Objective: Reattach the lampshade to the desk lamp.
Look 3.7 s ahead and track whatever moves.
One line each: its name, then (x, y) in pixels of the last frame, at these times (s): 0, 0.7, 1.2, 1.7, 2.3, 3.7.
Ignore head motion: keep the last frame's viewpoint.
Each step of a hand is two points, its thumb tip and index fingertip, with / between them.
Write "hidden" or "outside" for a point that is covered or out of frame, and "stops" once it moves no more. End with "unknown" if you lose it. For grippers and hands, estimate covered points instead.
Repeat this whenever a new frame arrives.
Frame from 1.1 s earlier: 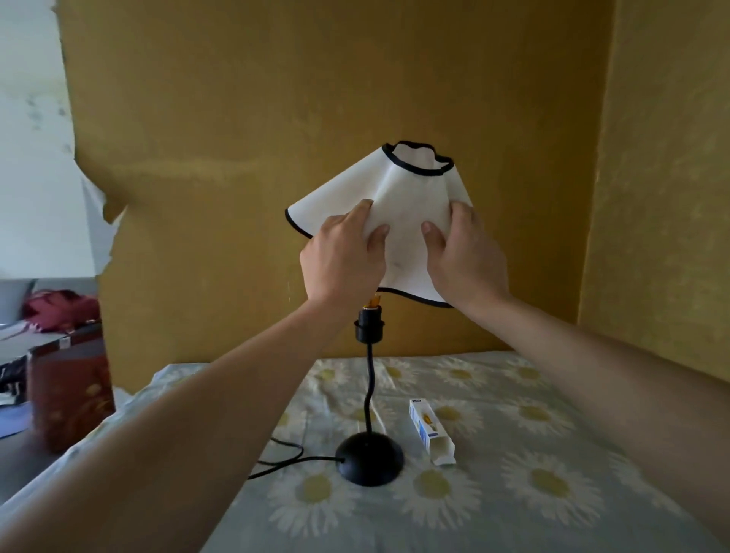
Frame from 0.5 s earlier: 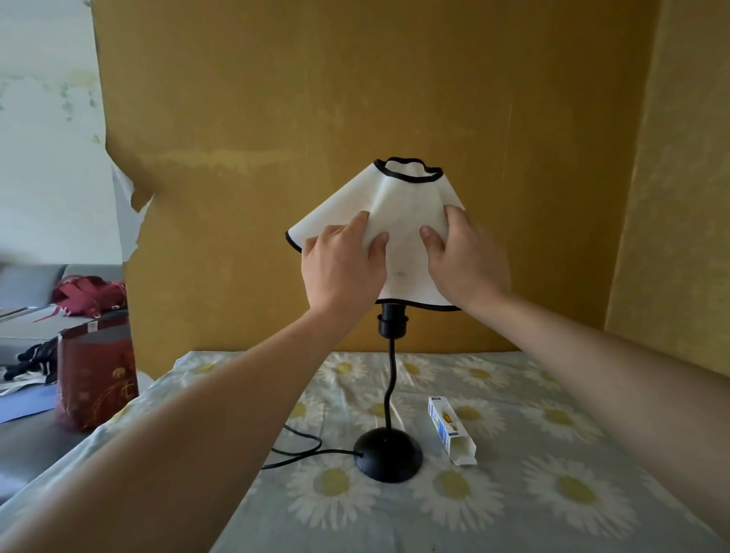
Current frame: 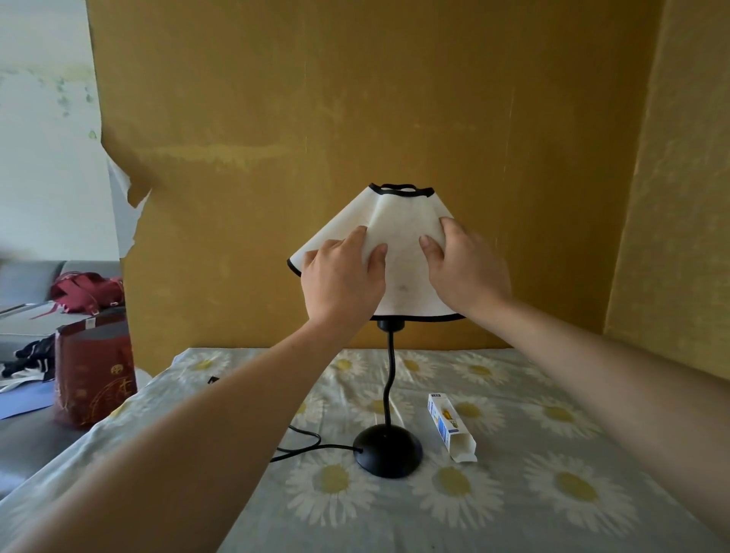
white lampshade with black trim: (394, 255) (393, 263) (395, 265) (393, 262) (391, 277) (393, 297)
left hand: (377, 242)/(363, 242) (376, 244)/(362, 239) (377, 245)/(362, 267) (378, 240)/(366, 267) (377, 255)/(362, 277) (380, 275)/(358, 254)
right hand: (425, 231)/(435, 229) (424, 235)/(435, 237) (424, 235)/(439, 250) (421, 231)/(436, 250) (419, 250)/(436, 267) (408, 272)/(438, 287)

